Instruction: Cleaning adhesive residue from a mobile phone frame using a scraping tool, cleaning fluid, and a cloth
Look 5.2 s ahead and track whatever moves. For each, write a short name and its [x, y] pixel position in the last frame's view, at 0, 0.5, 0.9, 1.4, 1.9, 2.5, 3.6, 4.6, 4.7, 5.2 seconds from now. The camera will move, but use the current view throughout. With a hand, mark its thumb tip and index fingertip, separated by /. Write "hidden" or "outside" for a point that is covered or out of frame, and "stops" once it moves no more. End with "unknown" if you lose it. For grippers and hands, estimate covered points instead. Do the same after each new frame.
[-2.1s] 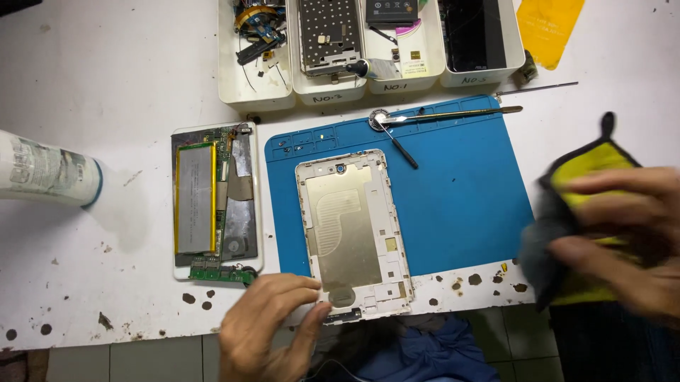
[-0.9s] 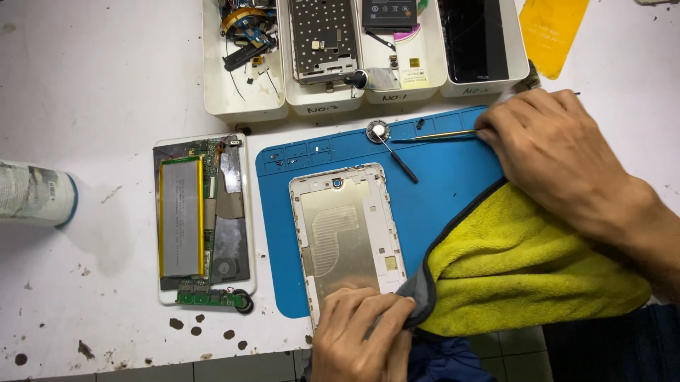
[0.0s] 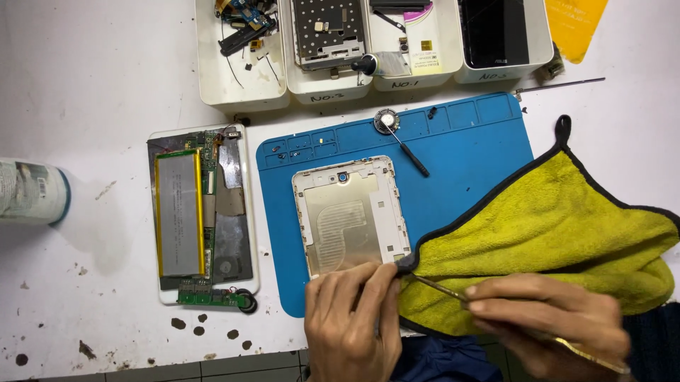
yellow microfiber cloth with black trim: [542, 244] [534, 244] [533, 243] [533, 243] [534, 244] [533, 243] [534, 245] [528, 238] [537, 239] [537, 239]
thin metal scraping tool: [510, 320] [445, 324] [447, 320] [440, 317] [444, 314] [439, 318] [420, 308] [412, 291] [422, 304] [460, 285]
left hand: [397, 279]/[394, 267] [414, 311]/[409, 292] [415, 312]/[406, 291] [415, 311]/[406, 288] [416, 309]/[407, 294] [415, 310]/[410, 295] [412, 307]/[406, 286] [414, 313]/[391, 319] [413, 313]/[389, 315] [383, 344]/[371, 325]
right hand: [475, 325]/[472, 307] [439, 336]/[423, 317] [442, 335]/[424, 316] [441, 332]/[421, 312] [447, 330]/[427, 314] [442, 338]/[424, 318] [419, 324]/[409, 293] [424, 299]/[413, 286] [441, 312]/[424, 307] [466, 336]/[442, 303]

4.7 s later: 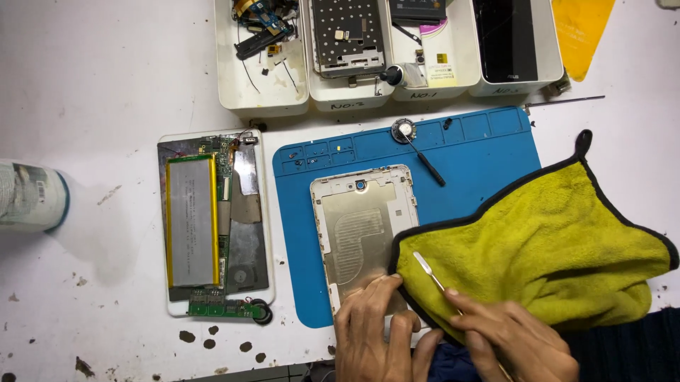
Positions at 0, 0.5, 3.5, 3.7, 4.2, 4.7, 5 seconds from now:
yellow microfiber cloth with black trim: [537, 249] [537, 249] [537, 249] [568, 246] [586, 241] [607, 251] [574, 267]
thin metal scraping tool: [462, 316] [488, 292] [675, 143] stops
white spray bottle with orange trigger head: [25, 196] [25, 196] [25, 196] [25, 196] [25, 196] outside [159, 311]
left hand: [438, 323]/[411, 325] [406, 355]/[394, 337] [39, 340]/[34, 336] unknown
right hand: [467, 323]/[449, 317] [490, 345]/[465, 313] unknown

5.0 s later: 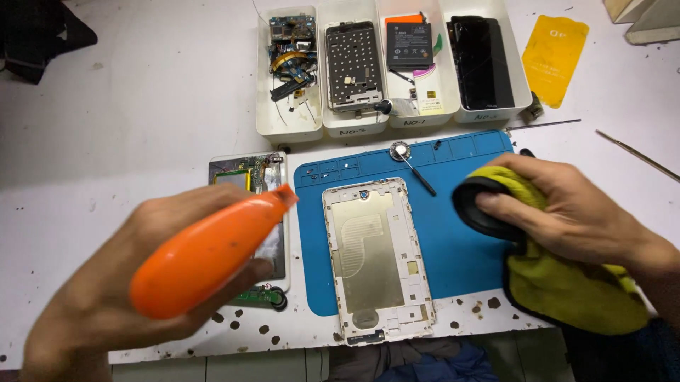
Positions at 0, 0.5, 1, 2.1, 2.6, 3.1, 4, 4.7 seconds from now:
yellow microfiber cloth with black trim: [552, 265] [528, 275] [539, 279] [529, 272] [531, 272] [530, 275] [490, 262] [489, 261]
white spray bottle with orange trigger head: [202, 260] [307, 254] [321, 255] [226, 225] [215, 238] [45, 227] [9, 176] [2, 178]
left hand: [271, 267]/[273, 239] [322, 254]/[344, 242] [366, 267]/[346, 258] [300, 221]/[301, 221] [304, 228]/[287, 231] [32, 159]/[21, 115] outside [29, 175]/[19, 158]
right hand: [484, 204]/[470, 193] [421, 209]/[394, 198] [424, 207]/[412, 194] [419, 214]/[414, 192] [420, 211]/[415, 192] [419, 204]/[406, 177] [364, 194]/[346, 160] [351, 207]/[342, 178]

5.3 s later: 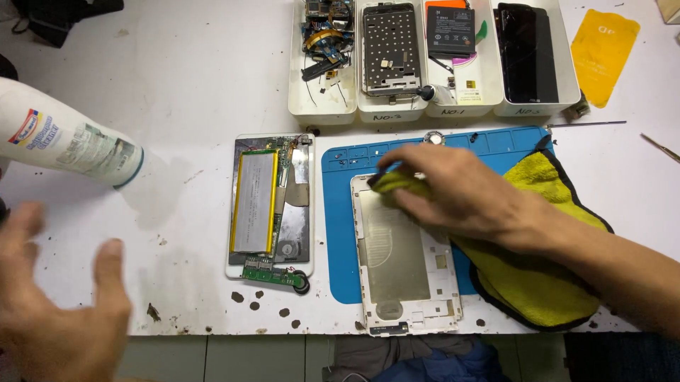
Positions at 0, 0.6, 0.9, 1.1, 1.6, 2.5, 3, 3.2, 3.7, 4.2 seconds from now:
yellow microfiber cloth with black trim: [521, 255] [513, 251] [512, 219] [499, 236] [501, 210] [501, 208] [501, 208] [503, 213] [504, 208] [504, 207]
right hand: [394, 199]/[383, 165] [373, 208]/[363, 181] [366, 205]/[357, 181] [370, 197]/[360, 164] [368, 222]/[355, 197] [364, 229]/[344, 186] [370, 230]/[348, 172] [367, 207]/[358, 144] [367, 216]/[354, 157] [368, 219]/[348, 174]

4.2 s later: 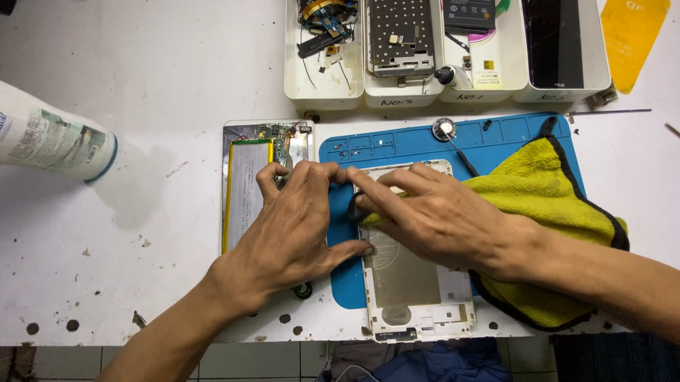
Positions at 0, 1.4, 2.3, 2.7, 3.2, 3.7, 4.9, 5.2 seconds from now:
yellow microfiber cloth with black trim: [531, 212] [515, 249] [524, 247] [531, 247] [534, 250] [527, 247] [534, 244] [520, 251]
left hand: [366, 250]/[345, 176] [367, 249]/[365, 209] stops
right hand: [375, 219]/[355, 171] [412, 176]/[407, 144] [432, 180]/[406, 156] [420, 184]/[396, 166] [428, 183]/[390, 158] [430, 182]/[390, 141] [434, 196]/[421, 167] [438, 194]/[416, 141]

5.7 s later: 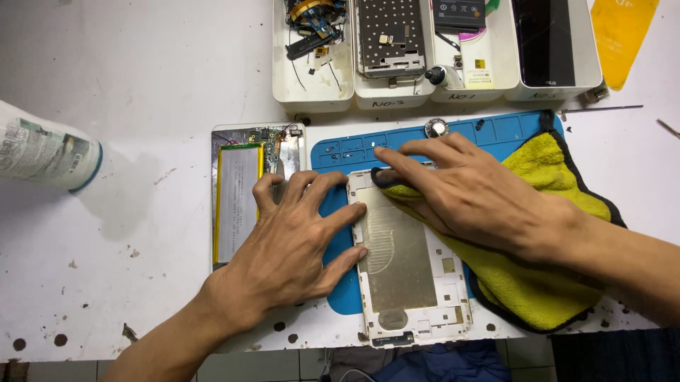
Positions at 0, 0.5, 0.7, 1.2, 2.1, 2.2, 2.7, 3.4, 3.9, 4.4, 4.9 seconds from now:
yellow microfiber cloth with black trim: [521, 249] [515, 226] [514, 229] [509, 225] [515, 216] [517, 209] [516, 204] stops
left hand: [362, 251]/[360, 212] [360, 253]/[357, 213] [362, 254]/[354, 215] [361, 253]/[351, 219] [349, 258]/[348, 215] [350, 259]/[356, 213] [351, 260]/[358, 209] [352, 266]/[362, 212] [350, 272]/[361, 219] stops
right hand: [408, 200]/[383, 148] [386, 222]/[365, 163] [380, 235]/[356, 163] [380, 245]/[355, 161] [387, 254]/[361, 160] [381, 248]/[361, 156] [382, 251]/[361, 153] [385, 237]/[361, 155] [385, 245]/[361, 158] [382, 254]/[361, 165] [377, 267]/[355, 173]

